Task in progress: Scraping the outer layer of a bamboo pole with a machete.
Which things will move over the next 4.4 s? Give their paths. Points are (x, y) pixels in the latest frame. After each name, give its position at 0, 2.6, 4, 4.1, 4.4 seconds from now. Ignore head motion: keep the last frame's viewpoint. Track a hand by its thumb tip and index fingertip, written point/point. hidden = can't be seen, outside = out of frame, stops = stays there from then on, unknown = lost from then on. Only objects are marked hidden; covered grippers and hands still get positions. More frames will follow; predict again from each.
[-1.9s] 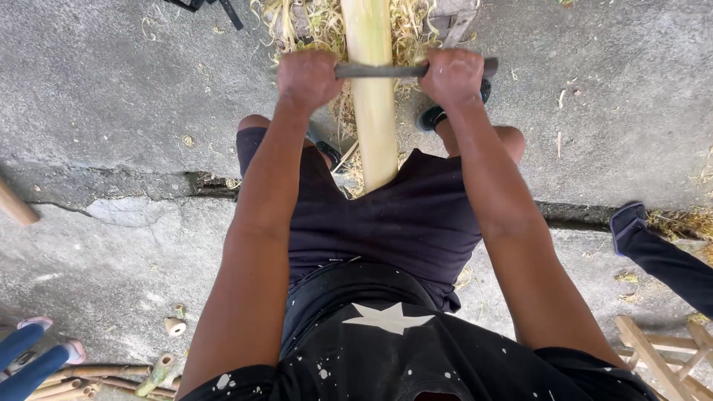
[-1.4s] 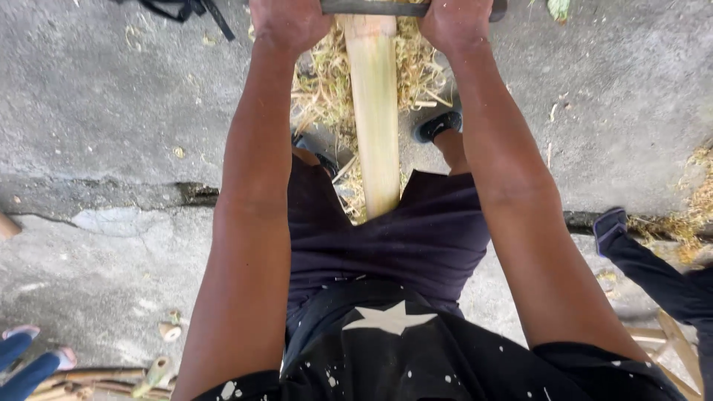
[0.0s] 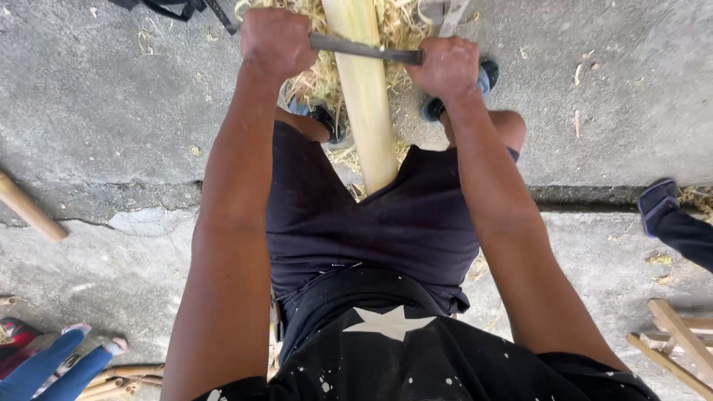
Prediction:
machete: (365, 50) (373, 12) (369, 52) (370, 20) (376, 12)
right hand: (411, 52)/(429, 59) (421, 35)/(432, 49) (413, 63)/(422, 71) (415, 52)/(423, 60) (419, 43)/(426, 44)

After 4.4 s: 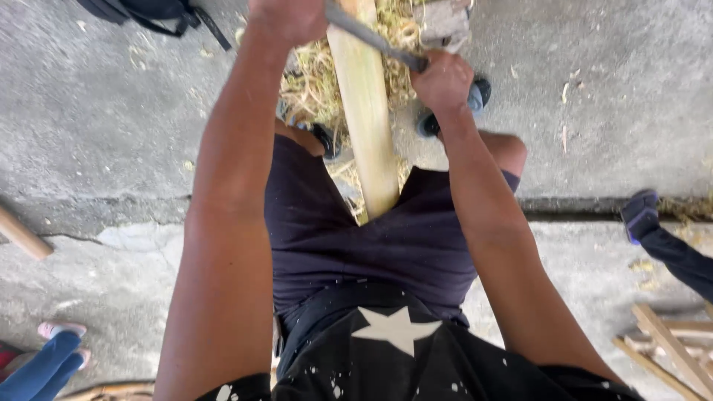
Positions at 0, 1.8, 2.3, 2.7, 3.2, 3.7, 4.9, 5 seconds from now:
machete: (373, 39) outside (375, 96) (367, 58) (362, 80) (364, 49) (359, 25) (360, 34)
right hand: (417, 67)/(423, 68) outside (430, 77)/(438, 84) (414, 69)/(424, 75) (415, 84)/(420, 90) (412, 61)/(420, 68) (406, 48)/(413, 50) (408, 58)/(414, 60)

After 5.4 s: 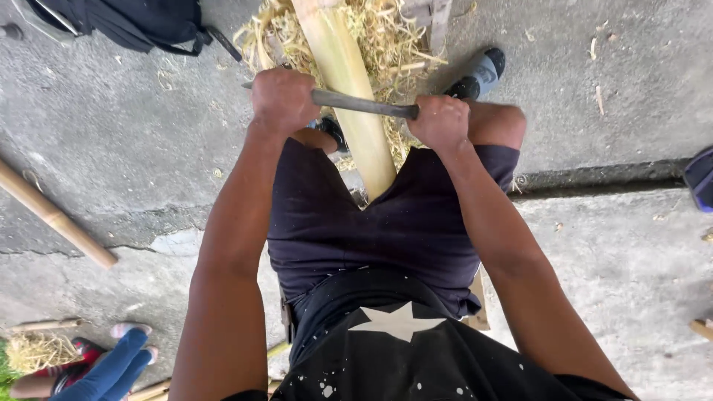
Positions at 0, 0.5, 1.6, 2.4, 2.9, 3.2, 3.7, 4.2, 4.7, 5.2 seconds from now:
machete: (363, 105) (350, 16) (362, 54) (365, 73) (369, 63) (376, 82) (376, 69) (377, 72) (380, 72) (386, 92)
left hand: (309, 99)/(304, 98) (285, 19)/(276, 13) (298, 61)/(288, 51) (310, 87)/(299, 92) (319, 70)/(302, 76) (322, 82)/(313, 98) (322, 83)/(311, 81) (315, 88)/(312, 92) (328, 86)/(313, 93) (334, 110)/(325, 111)
right hand: (410, 114)/(421, 113) (404, 25)/(415, 26) (424, 37)/(440, 50) (422, 54)/(433, 58) (427, 46)/(437, 50) (432, 69)/(449, 70) (436, 56)/(449, 56) (432, 62)/(445, 62) (430, 65)/(453, 69) (443, 76)/(452, 69)

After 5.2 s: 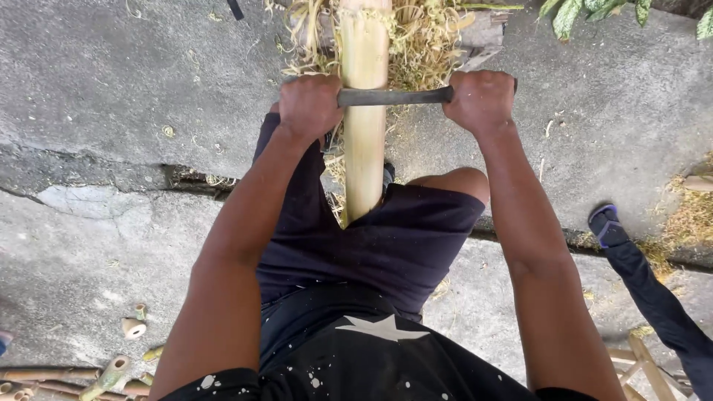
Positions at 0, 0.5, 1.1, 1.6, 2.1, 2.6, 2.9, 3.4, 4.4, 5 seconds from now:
machete: (394, 97) (385, 93) (383, 58) (389, 56) (394, 61) (390, 84) (388, 76) (386, 83) (396, 31) (384, 64)
left hand: (339, 99)/(330, 96) (329, 92)/(316, 92) (317, 53)/(304, 73) (334, 69)/(315, 75) (337, 57)/(315, 61) (344, 71)/(323, 82) (336, 62)/(316, 80) (321, 72)/(316, 88) (326, 23)/(318, 28) (314, 71)/(309, 75)
right hand: (448, 99)/(457, 95) (445, 93)/(458, 105) (443, 56)/(453, 54) (452, 35)/(467, 54) (466, 43)/(475, 58) (452, 76)/(472, 95) (455, 65)/(469, 69) (451, 79)/(462, 81) (456, 38)/(473, 43) (447, 82)/(457, 84)

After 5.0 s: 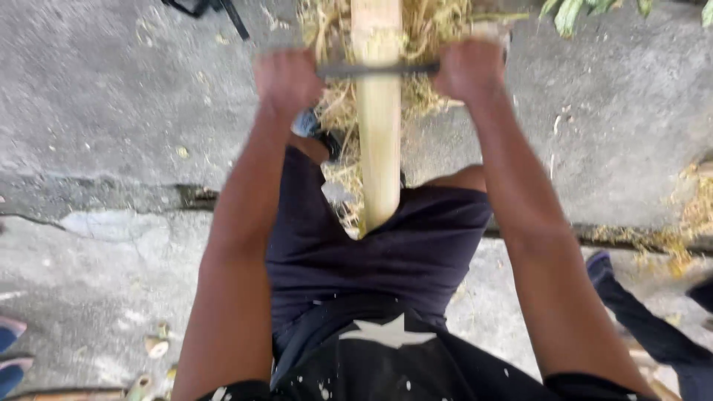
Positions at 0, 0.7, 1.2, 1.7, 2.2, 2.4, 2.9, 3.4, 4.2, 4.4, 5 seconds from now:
machete: (379, 69) (378, 73) (374, 43) (375, 43) (372, 70) (377, 99) (375, 138) (373, 88) (362, 66) (354, 94) (382, 79)
left hand: (312, 80)/(307, 84) (314, 68)/(302, 77) (307, 41)/(298, 51) (308, 43)/(302, 49) (315, 58)/(305, 74) (324, 92)/(307, 109) (313, 132)/(314, 130) (315, 84)/(309, 83) (399, 173)/(383, 164) (400, 168)/(386, 157) (394, 170)/(384, 160)
right hand: (441, 82)/(452, 83) (432, 79)/(454, 87) (434, 62)/(440, 55) (429, 58)/(441, 53) (431, 75)/(442, 79) (431, 100)/(446, 103) (427, 128)/(438, 138) (423, 99)/(434, 100) (424, 92)/(430, 87) (426, 95)/(427, 99) (428, 94)/(432, 90)

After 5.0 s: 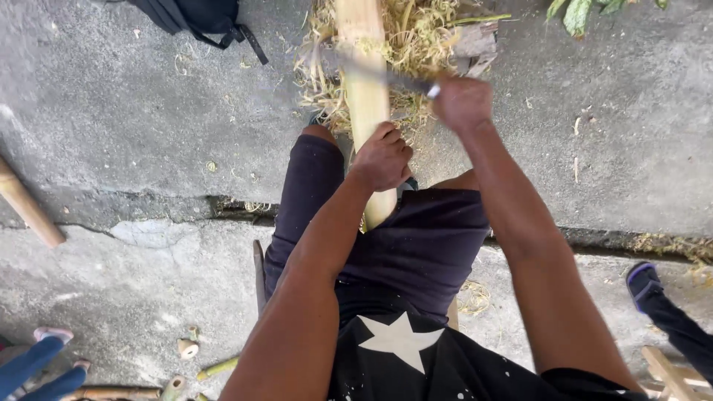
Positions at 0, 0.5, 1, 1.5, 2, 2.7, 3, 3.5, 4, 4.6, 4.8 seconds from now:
machete: (390, 77) (367, 103) (395, 46) (396, 44) (377, 60) (367, 30) (374, 27) (358, 28) (374, 17) (353, 31) (382, 11)
right hand: (438, 88)/(442, 83) (442, 95)/(445, 94) (443, 73)/(446, 73) (446, 75)/(454, 78) (425, 96)/(445, 82) (393, 38)/(412, 46) (391, 33)/(409, 37) (390, 30)/(403, 39) (387, 27)/(399, 28) (389, 37)/(397, 43) (382, 29)/(389, 30)

